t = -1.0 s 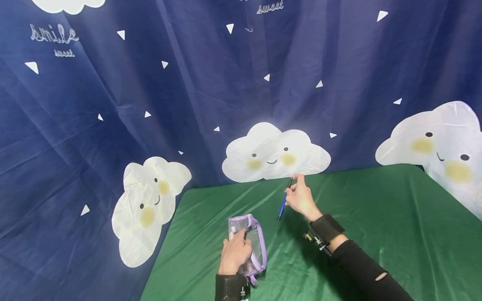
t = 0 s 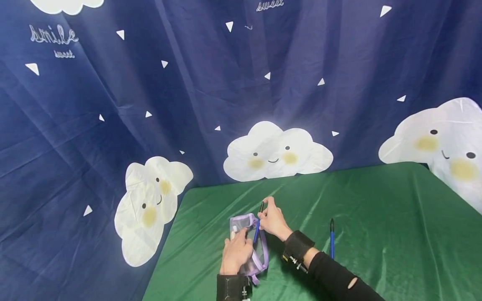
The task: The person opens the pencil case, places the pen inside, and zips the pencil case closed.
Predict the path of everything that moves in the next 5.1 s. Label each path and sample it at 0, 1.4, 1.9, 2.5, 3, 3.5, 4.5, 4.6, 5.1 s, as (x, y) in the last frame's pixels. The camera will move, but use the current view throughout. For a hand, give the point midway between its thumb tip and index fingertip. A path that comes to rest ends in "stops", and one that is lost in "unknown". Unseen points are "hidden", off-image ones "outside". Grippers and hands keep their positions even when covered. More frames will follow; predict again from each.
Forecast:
right hand: (260, 209) (253, 241) (253, 247) (256, 254) (255, 255) (256, 233) (287, 186) (292, 185) (322, 184)

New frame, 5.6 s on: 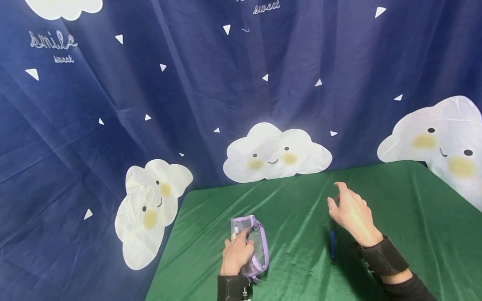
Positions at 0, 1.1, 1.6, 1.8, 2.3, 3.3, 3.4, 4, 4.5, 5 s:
blue and black pen: (333, 242) (332, 243) (330, 244) (332, 244) (334, 233) (317, 190) (311, 187) (289, 186) (278, 197) (264, 216)
right hand: (334, 193) (335, 225) (337, 229) (337, 229) (334, 211) (325, 171) (322, 169) (303, 171) (288, 183) (271, 199)

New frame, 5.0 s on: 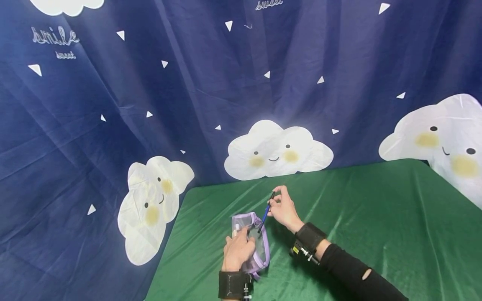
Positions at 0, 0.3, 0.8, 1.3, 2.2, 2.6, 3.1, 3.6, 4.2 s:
blue and black pen: (266, 213) (261, 220) (258, 227) (258, 234) hidden hidden hidden hidden hidden
right hand: (272, 197) (265, 206) (263, 216) (258, 229) (252, 237) (249, 240) (249, 246) (251, 253) (261, 243)

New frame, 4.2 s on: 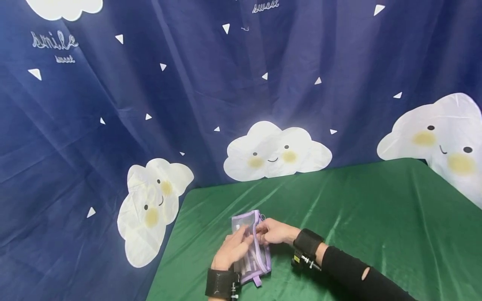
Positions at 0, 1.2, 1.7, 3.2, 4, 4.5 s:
left hand: (251, 232) (260, 223) stops
right hand: (260, 244) (264, 218) (261, 219) (263, 221) (265, 228) (267, 230)

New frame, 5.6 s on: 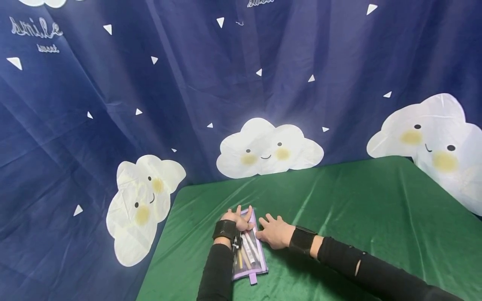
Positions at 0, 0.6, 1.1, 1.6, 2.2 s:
right hand: (263, 242) (265, 254) (269, 260) (271, 269) (273, 278)

